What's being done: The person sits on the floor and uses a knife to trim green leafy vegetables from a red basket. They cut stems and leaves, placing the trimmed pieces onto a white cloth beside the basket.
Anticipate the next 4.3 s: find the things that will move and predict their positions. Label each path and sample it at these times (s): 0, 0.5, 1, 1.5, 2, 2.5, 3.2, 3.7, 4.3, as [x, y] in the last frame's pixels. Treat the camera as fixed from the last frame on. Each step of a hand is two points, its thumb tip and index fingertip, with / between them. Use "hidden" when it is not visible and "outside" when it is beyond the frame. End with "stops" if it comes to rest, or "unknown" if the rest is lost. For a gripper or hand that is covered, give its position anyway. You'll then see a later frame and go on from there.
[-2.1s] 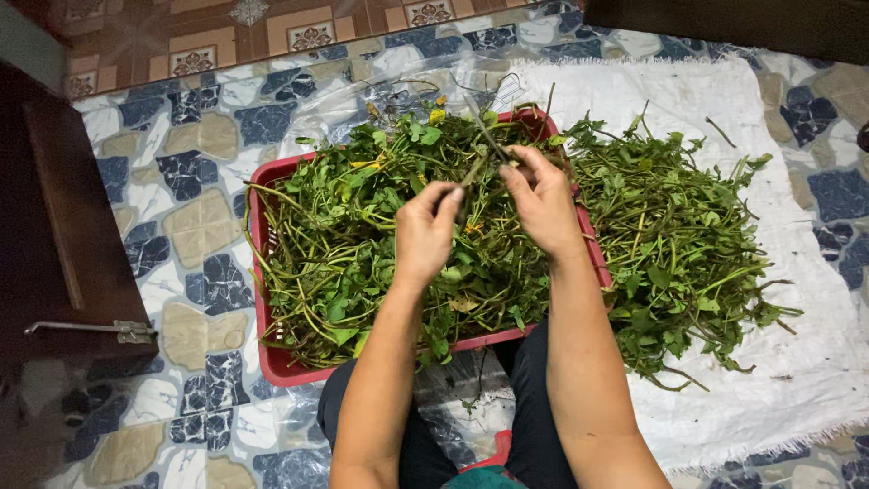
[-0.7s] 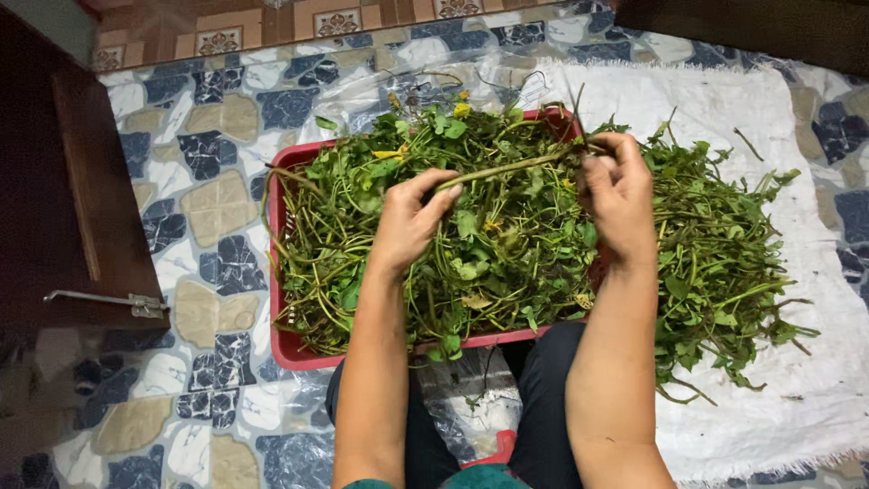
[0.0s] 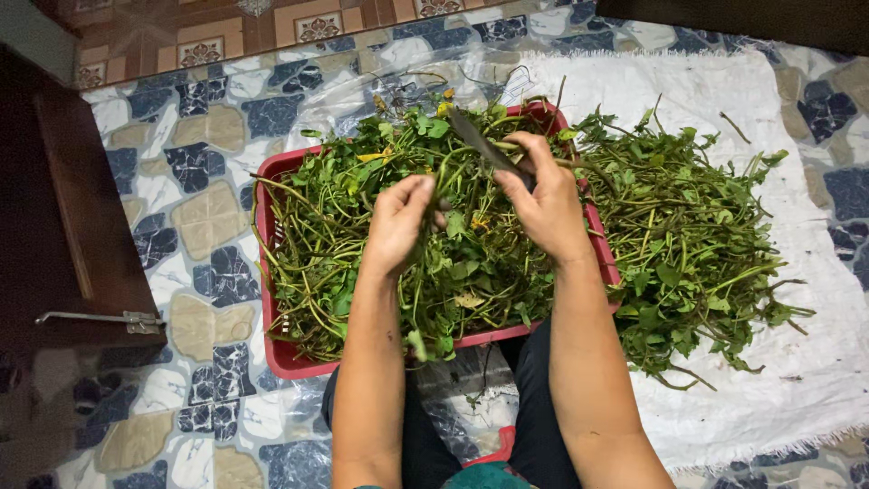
dark-bladed knife: [492, 153] [482, 166] [474, 177] [479, 169] [547, 148] [622, 124] [530, 128] [519, 131] [653, 112]
green vine stem: [445, 170] [463, 182] [447, 228] [464, 199] hidden hidden hidden hidden hidden
long curved leafy vine: hidden hidden hidden hidden hidden hidden [430, 109] [458, 120] [470, 190]
left hand: [430, 179]/[444, 184] [457, 196]/[462, 194] [448, 205]/[447, 208] [457, 197]/[459, 192] [450, 197]/[446, 187] [433, 227]/[406, 244] [406, 184]/[410, 171] [401, 183]/[407, 170] [446, 212]/[449, 204]
right hand: [501, 172]/[512, 137] [609, 137]/[671, 101] [487, 201]/[490, 171] [491, 186]/[500, 166] [533, 175]/[544, 121] [614, 141]/[703, 113] [532, 156]/[533, 127] [526, 163]/[564, 110] [637, 130]/[716, 124]

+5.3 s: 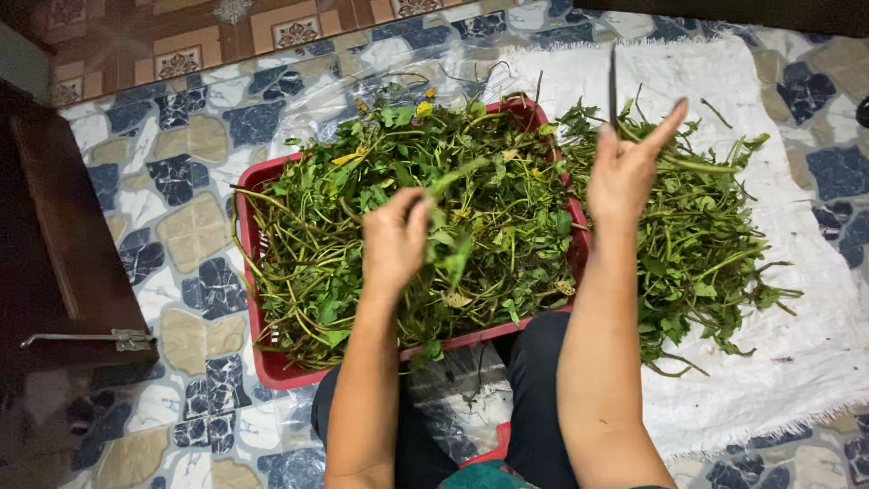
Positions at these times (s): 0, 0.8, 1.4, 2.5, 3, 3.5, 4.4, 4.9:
dark-bladed knife: [612, 109] [610, 112] [466, 173] [564, 114] [517, 136] [476, 156] [490, 154] [491, 152]
long curved leafy vine: [445, 197] [539, 159] hidden hidden hidden hidden hidden hidden
vine with spotted leaves: hidden hidden hidden [476, 178] [454, 153] [440, 157] [438, 148] [387, 134]
left hand: [428, 202]/[430, 194] [423, 190]/[411, 169] [469, 206]/[467, 188] [431, 200]/[430, 182] [423, 183]/[429, 172] [386, 173]/[396, 172] [387, 173]/[395, 166] [331, 178]/[334, 165]
right hand: [606, 127]/[687, 105] [598, 126]/[617, 117] [478, 188]/[468, 172] [535, 141]/[547, 162] [502, 155]/[515, 128] [457, 178]/[461, 171] [486, 176]/[485, 164] [491, 175]/[496, 161]

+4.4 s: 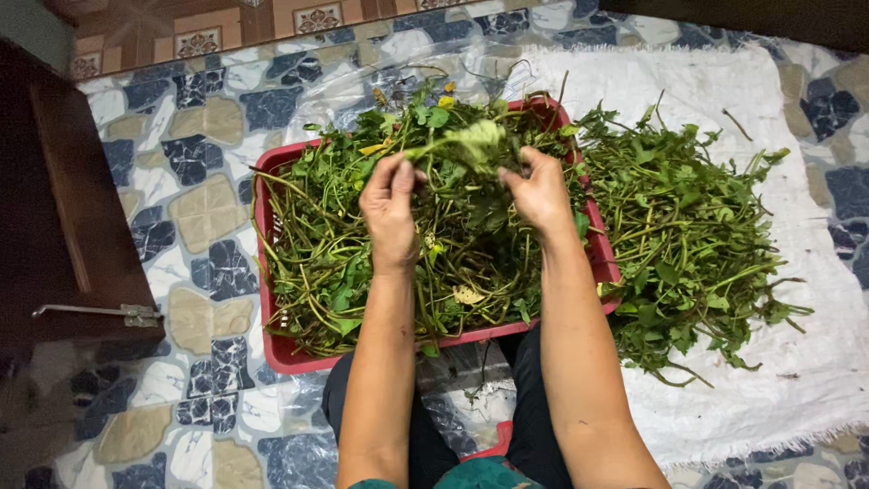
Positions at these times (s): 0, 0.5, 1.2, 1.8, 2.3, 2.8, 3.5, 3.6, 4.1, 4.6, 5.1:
dark-bladed knife: [508, 152] [508, 150] [520, 141] [580, 133] [648, 124] [632, 134] [495, 159] [504, 151] [545, 127] [522, 133] hidden
vine with spotted leaves: [459, 143] [408, 126] [420, 146] [466, 173] [537, 157] [462, 110] [483, 142] [488, 142] [528, 158] [516, 157] [522, 165]
left hand: [406, 165]/[414, 158] [349, 167]/[353, 153] [366, 167]/[376, 170] [424, 189]/[429, 203] [461, 197]/[465, 199] [413, 170]/[415, 153] [420, 173]/[427, 163] [422, 172]/[428, 161] [467, 196]/[473, 189] [473, 191]/[475, 179] [480, 193]/[488, 175]
right hand: [502, 174]/[502, 162] [507, 173]/[513, 159] [515, 162]/[530, 141] [487, 196]/[485, 178] [605, 142]/[606, 128] [609, 143]/[602, 93] [505, 184]/[516, 144] [510, 185]/[517, 141] [557, 143]/[570, 120] [523, 159]/[527, 139] [497, 200]/[505, 147]

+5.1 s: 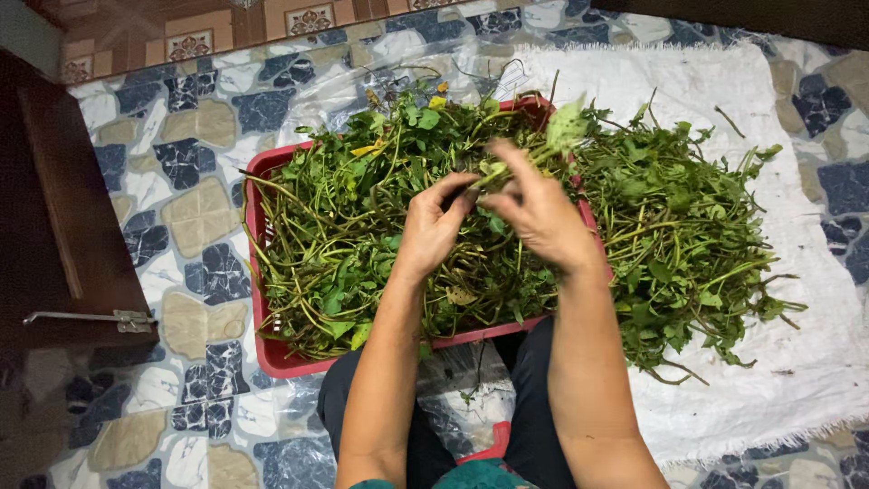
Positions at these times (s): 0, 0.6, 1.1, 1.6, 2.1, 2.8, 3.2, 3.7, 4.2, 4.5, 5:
dark-bladed knife: hidden hidden [465, 176] [489, 159] [527, 147] [594, 126] [582, 136] [474, 162] [459, 169] [472, 149] [451, 179]
vine with spotted leaves: [513, 166] [505, 134] [492, 161] [511, 149] hidden hidden hidden hidden hidden hidden hidden
crooked brownish-green stem: hidden hidden hidden hidden hidden [494, 132] [492, 149] [443, 133] [430, 197] [470, 186] [477, 138]
left hand: [472, 194]/[479, 176] [428, 181]/[431, 171] [444, 192]/[451, 179] [477, 187]/[476, 181] [501, 182]/[497, 172] [444, 166]/[443, 174] [438, 163]/[436, 153] [423, 172]/[428, 159] [412, 172]/[432, 175] [457, 200]/[464, 210] [444, 194]/[443, 187]
right hand: [489, 200]/[496, 147] [540, 158]/[533, 134] [482, 190]/[490, 151] [483, 169]/[520, 148] [550, 153]/[556, 132] [614, 126]/[568, 129] [595, 132]/[613, 99] [488, 159]/[488, 123] [472, 185]/[463, 158] [484, 170]/[474, 148] [467, 197]/[470, 135]

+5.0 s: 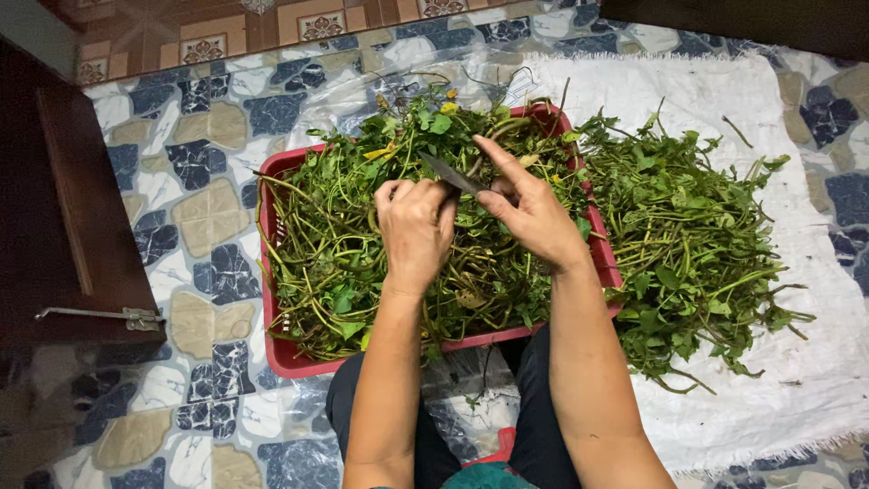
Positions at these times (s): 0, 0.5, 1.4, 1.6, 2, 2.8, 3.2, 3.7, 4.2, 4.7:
dark-bladed knife: [462, 183] [490, 165] [487, 197] [479, 204] [475, 202] [497, 157] [458, 208] [470, 187] [595, 111] [487, 182]
crooked brownish-green stem: [489, 143] [482, 130] [507, 176] [506, 163] [516, 176] [468, 129] [495, 159] [486, 165] [680, 150] hidden
left hand: [454, 198]/[454, 191] [438, 186]/[447, 180] [423, 197]/[434, 210] [422, 195]/[434, 205] [419, 194]/[434, 203] [424, 183]/[439, 191] [451, 195]/[464, 193] [448, 196]/[453, 188] [516, 214]/[516, 206] [487, 214]/[475, 187]
right hand: [478, 201]/[482, 140] [500, 184]/[510, 125] [498, 213]/[488, 171] [490, 220]/[481, 164] [496, 212]/[482, 178] [501, 178]/[495, 164] [473, 219]/[480, 150] [484, 199]/[499, 163] [598, 113]/[623, 113] [506, 193]/[514, 172]

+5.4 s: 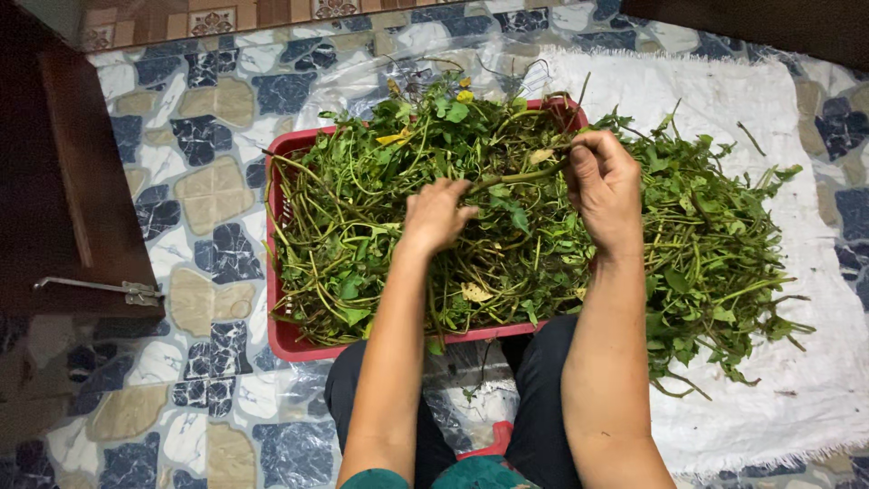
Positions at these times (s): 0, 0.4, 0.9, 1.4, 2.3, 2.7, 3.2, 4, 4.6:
dark-bladed knife: [570, 148] [625, 128] [521, 160] [564, 122] [470, 183] [492, 165] [501, 150] [534, 148] [619, 138]
long thick bare stem: [523, 177] [534, 160] [522, 119] [524, 139] [526, 99] [536, 110] [573, 138] hidden hidden
knobby yellow-green stem: hidden hidden hidden hidden hidden hidden hidden [493, 171] [523, 145]
left hand: [477, 200]/[466, 175] [462, 169]/[460, 160] [453, 166]/[446, 161] [456, 180]/[448, 168] [453, 183]/[457, 175] [454, 181]/[453, 174] [488, 194]/[487, 197] [468, 206]/[452, 180] [479, 178]/[477, 162]
right hand: [576, 148]/[570, 150] [640, 135]/[616, 138] [532, 177]/[563, 110] [566, 148]/[570, 111] [480, 193]/[483, 138] [510, 177]/[520, 124] [511, 167]/[534, 144] [546, 146]/[520, 150] [654, 137]/[595, 132]

